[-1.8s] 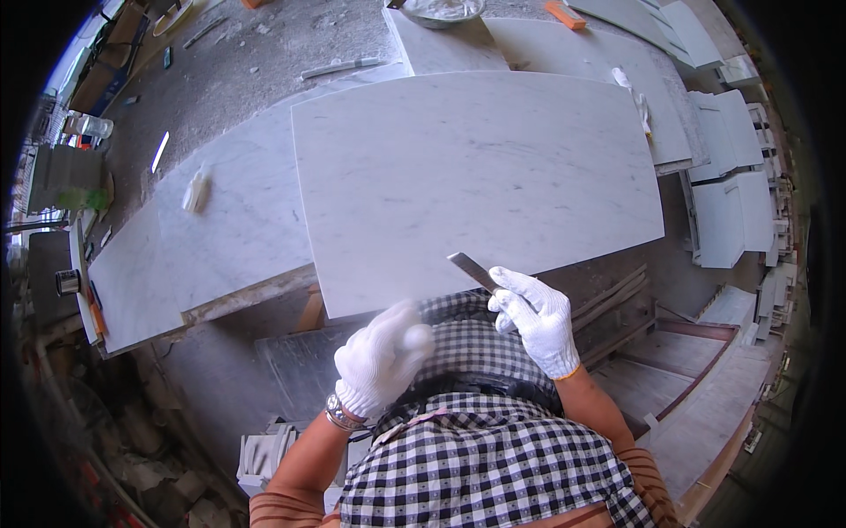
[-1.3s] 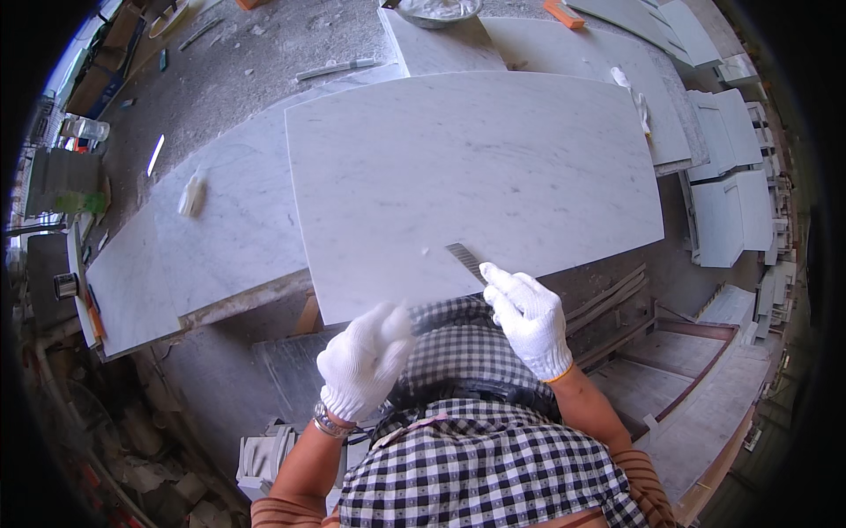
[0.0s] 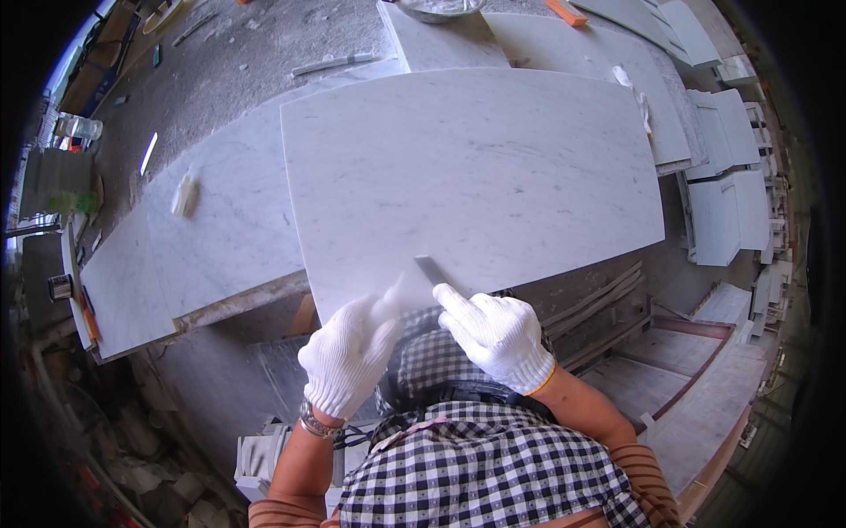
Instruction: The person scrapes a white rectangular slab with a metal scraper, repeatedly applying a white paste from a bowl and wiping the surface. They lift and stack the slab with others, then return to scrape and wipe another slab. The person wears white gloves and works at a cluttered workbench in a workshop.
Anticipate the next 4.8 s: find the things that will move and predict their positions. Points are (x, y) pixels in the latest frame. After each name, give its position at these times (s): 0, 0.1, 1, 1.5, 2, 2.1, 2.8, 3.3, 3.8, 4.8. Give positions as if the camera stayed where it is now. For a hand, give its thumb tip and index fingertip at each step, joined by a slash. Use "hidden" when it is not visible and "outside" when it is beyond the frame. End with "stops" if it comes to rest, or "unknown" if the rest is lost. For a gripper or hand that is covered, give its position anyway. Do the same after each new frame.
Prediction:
flat metal scraper blade: (434, 273) (438, 271) (430, 279) (466, 255) (472, 252) (473, 252) (477, 252) (480, 242) (509, 129) (462, 26)
small translucent squeeze bottle: (387, 305) (387, 304) (395, 299) (404, 289) (405, 285) (405, 285) (405, 286) (356, 125) (423, 52) (417, 50)
left hand: (394, 326)/(369, 297) (394, 325)/(369, 298) (395, 323)/(372, 299) (400, 316)/(375, 300) (400, 312)/(375, 300) (401, 311)/(376, 301) (395, 308)/(375, 291) (358, 142)/(347, 118) (428, 61)/(405, 59) (422, 56)/(396, 48)
right hand: (449, 319)/(447, 287) (451, 318)/(448, 285) (450, 324)/(444, 292) (475, 308)/(475, 290) (476, 304)/(480, 272) (478, 303)/(482, 271) (483, 304)/(486, 293) (486, 293)/(490, 268) (518, 177)/(523, 150) (471, 54)/(472, 34)

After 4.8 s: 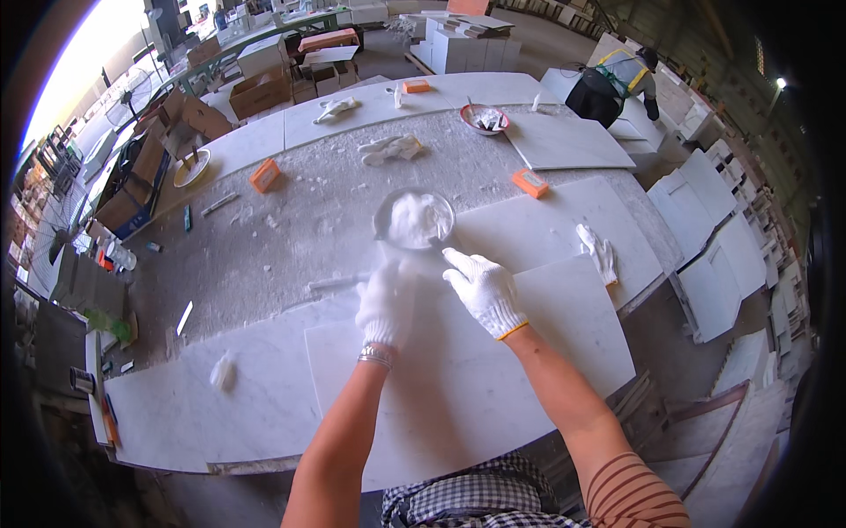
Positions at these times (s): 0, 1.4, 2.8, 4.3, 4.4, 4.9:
flat metal scraper blade: (439, 247) (473, 402) (491, 388) hidden hidden (325, 419)
small translucent squeeze bottle: (406, 275) (407, 322) stops
left hand: (411, 274)/(390, 264) (432, 442)/(367, 401) (459, 463)/(399, 414) (455, 398)/(422, 371) (456, 409)/(422, 365) (346, 414)/(361, 402)
right hand: (448, 273)/(448, 252) (489, 431)/(484, 415) (498, 414)/(499, 394) (380, 385)/(363, 359) (370, 394)/(354, 368) (360, 440)/(342, 421)

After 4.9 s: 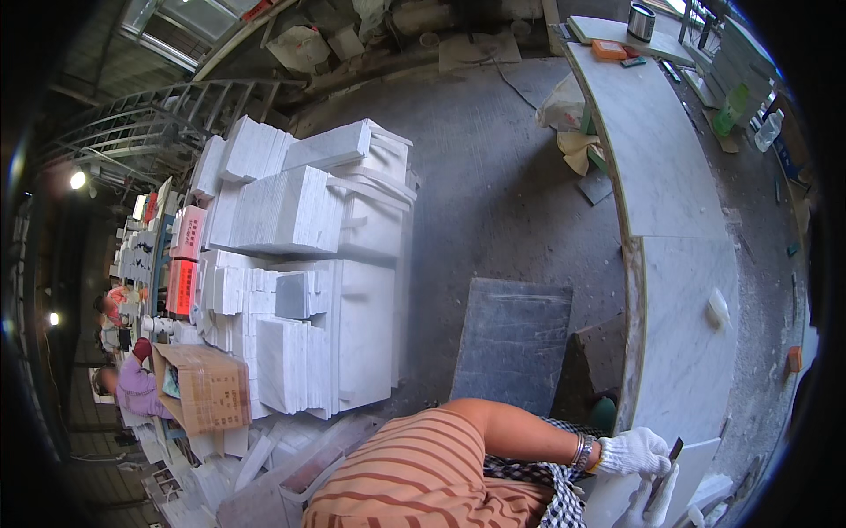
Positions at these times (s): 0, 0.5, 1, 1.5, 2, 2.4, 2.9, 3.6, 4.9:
flat metal scraper blade: (674, 453) (656, 499) (640, 527) outside outside outside outside outside (595, 513)
left hand: (665, 466)/(660, 469) (642, 515)/(628, 511) (641, 515)/(641, 511) (634, 511)/(638, 496) (568, 505)/(614, 465) (567, 500)/(626, 458) (596, 510)/(643, 473) outside (592, 512)/(583, 512)
right hand: (648, 481)/(665, 466) (629, 527)/(655, 512) outside outside outside outside outside outside outside

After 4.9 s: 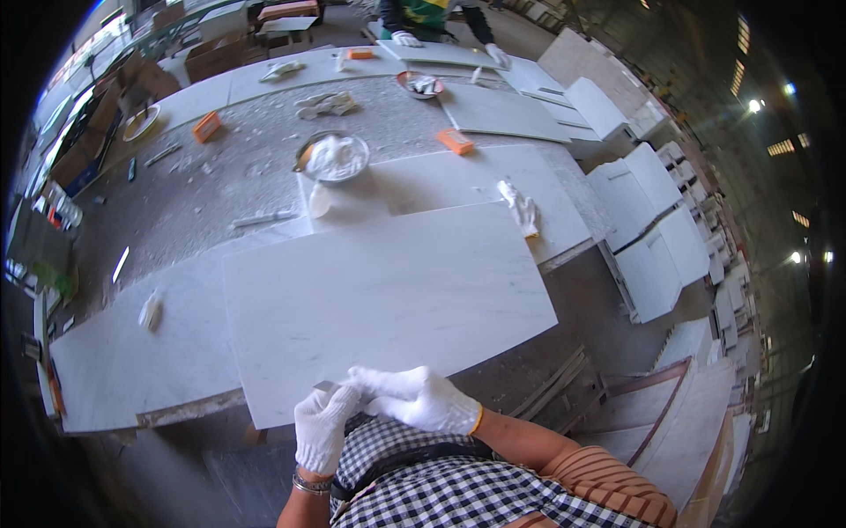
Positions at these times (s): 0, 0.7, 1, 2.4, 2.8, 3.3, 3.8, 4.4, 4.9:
flat metal scraper blade: (337, 388) (456, 308) (336, 365) (333, 364) (318, 370) (321, 369) (374, 319) (326, 370) (358, 304)
left hand: (343, 387)/(353, 391) (315, 380)/(272, 348) (266, 356)/(234, 341) (268, 354)/(242, 341) (268, 353)/(239, 339) (266, 354)/(242, 340) (268, 370)/(224, 355) (447, 427)/(447, 405) (409, 416)/(389, 381)
right hand: (378, 405)/(356, 367) (454, 322)/(446, 318) (372, 374)/(358, 354) (364, 379)/(346, 357) (356, 391)/(339, 368) (353, 377)/(338, 354) (402, 330)/(395, 303) (358, 381)/(343, 357) (383, 315)/(379, 293)

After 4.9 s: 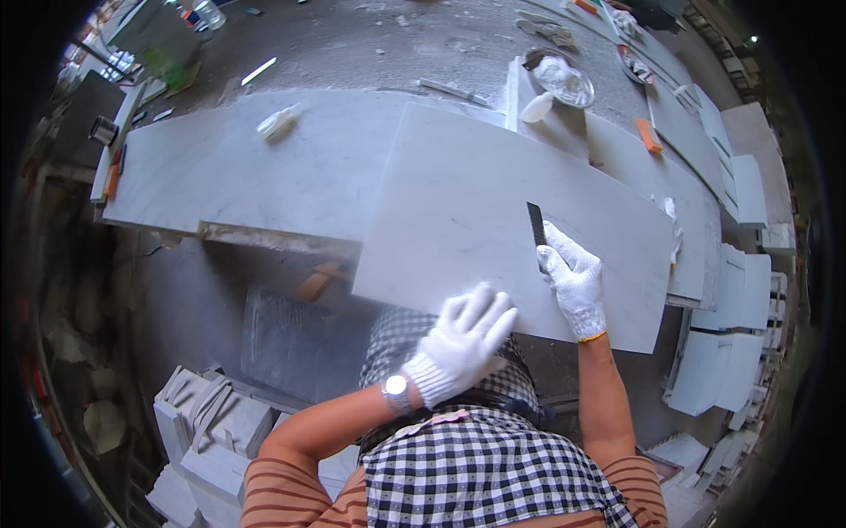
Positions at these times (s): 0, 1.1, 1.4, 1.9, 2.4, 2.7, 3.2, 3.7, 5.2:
flat metal scraper blade: (537, 226) (593, 148) (572, 96) (576, 104) stops
left hand: (500, 357)/(513, 315) (420, 235)/(390, 182) (423, 233)/(391, 183) (425, 218)/(398, 164) (431, 130)/(403, 96) (419, 120)/(397, 89) (412, 128)/(388, 93) (374, 262)/(356, 214) (409, 111)/(383, 84)
right hand: (539, 249)/(542, 226) (593, 162)/(589, 157) (573, 97)/(569, 106) (625, 239)/(654, 234) (608, 197)/(636, 196) (349, 296)/(364, 223) (623, 273)/(651, 271) (488, 311)/(535, 268) (644, 219)/(677, 206)

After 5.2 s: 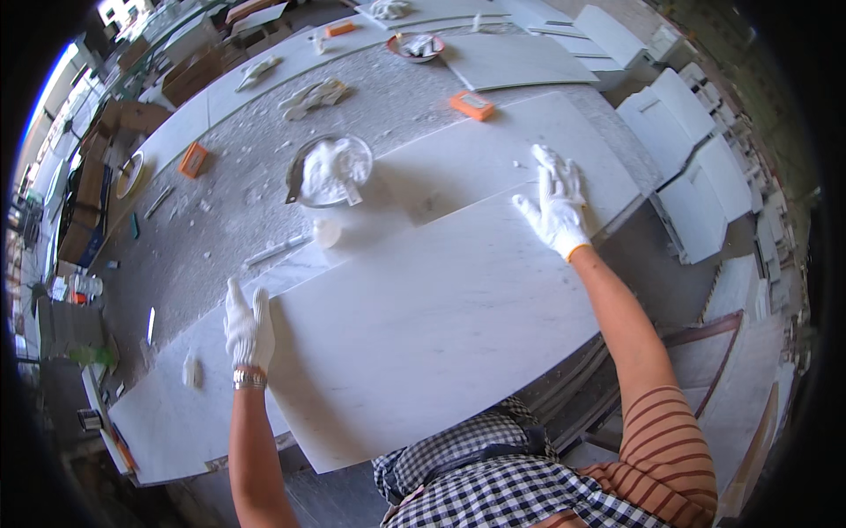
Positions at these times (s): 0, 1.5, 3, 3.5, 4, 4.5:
white rectangular marble slab: (430, 323) (416, 299) (405, 335) (435, 336) (435, 336) (421, 321)
left hand: (259, 294)/(228, 282) (301, 415)/(278, 444) (310, 442)/(303, 425) (293, 474)/(302, 440) (298, 468)/(308, 439) (307, 398)/(308, 391)
right hand: (520, 196)/(542, 153) (539, 296)/(559, 247) (520, 186)/(541, 159) (534, 179)/(537, 150) (536, 178)/(539, 150) (508, 193)/(514, 202)

